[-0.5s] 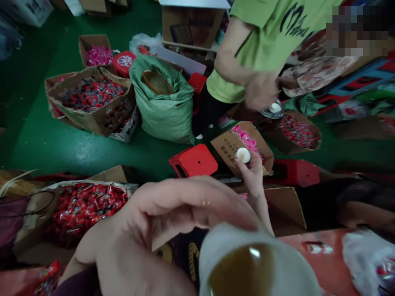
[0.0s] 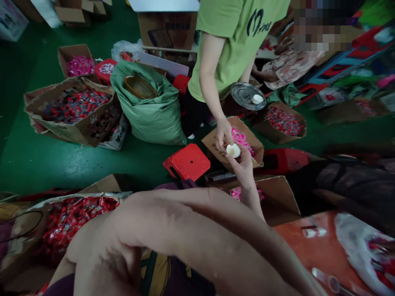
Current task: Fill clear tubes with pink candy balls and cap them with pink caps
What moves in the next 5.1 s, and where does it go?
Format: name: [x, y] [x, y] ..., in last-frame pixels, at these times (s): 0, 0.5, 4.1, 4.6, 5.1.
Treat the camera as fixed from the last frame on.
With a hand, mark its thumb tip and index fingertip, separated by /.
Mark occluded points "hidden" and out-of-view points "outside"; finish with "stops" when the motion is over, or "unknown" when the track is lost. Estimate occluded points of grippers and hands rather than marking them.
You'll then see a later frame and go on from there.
small empty white teacup: [233, 151] [228, 137] hidden hidden hidden
right hand: [226, 154]/[235, 145] [224, 142]/[236, 133] [69, 212]/[79, 212] unknown

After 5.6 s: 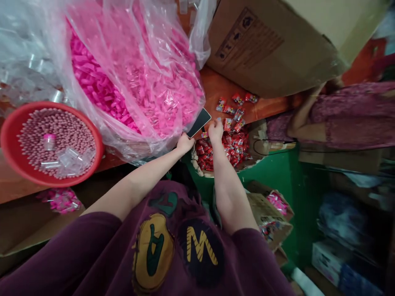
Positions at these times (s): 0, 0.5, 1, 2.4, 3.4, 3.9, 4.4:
smartphone in a white case: [198, 123] [197, 128] [201, 136] [161, 154] [136, 157] stops
right hand: [212, 125]/[212, 120] [210, 117]/[208, 121] [213, 130]/[213, 134] [166, 166]/[160, 143] [145, 162]/[142, 129] [136, 170]/[132, 142] [140, 170]/[130, 144]

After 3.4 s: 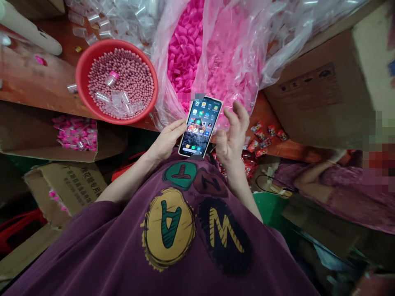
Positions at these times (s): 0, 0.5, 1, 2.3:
smartphone in a white case: [200, 127] [201, 128] [199, 127] [188, 108]
left hand: [192, 121]/[195, 121] [193, 123]/[197, 124] [190, 123]/[195, 124] [180, 100]/[185, 100]
right hand: [216, 132]/[221, 107] [197, 136]/[203, 113] [207, 137]/[208, 113] [200, 143]/[196, 126]

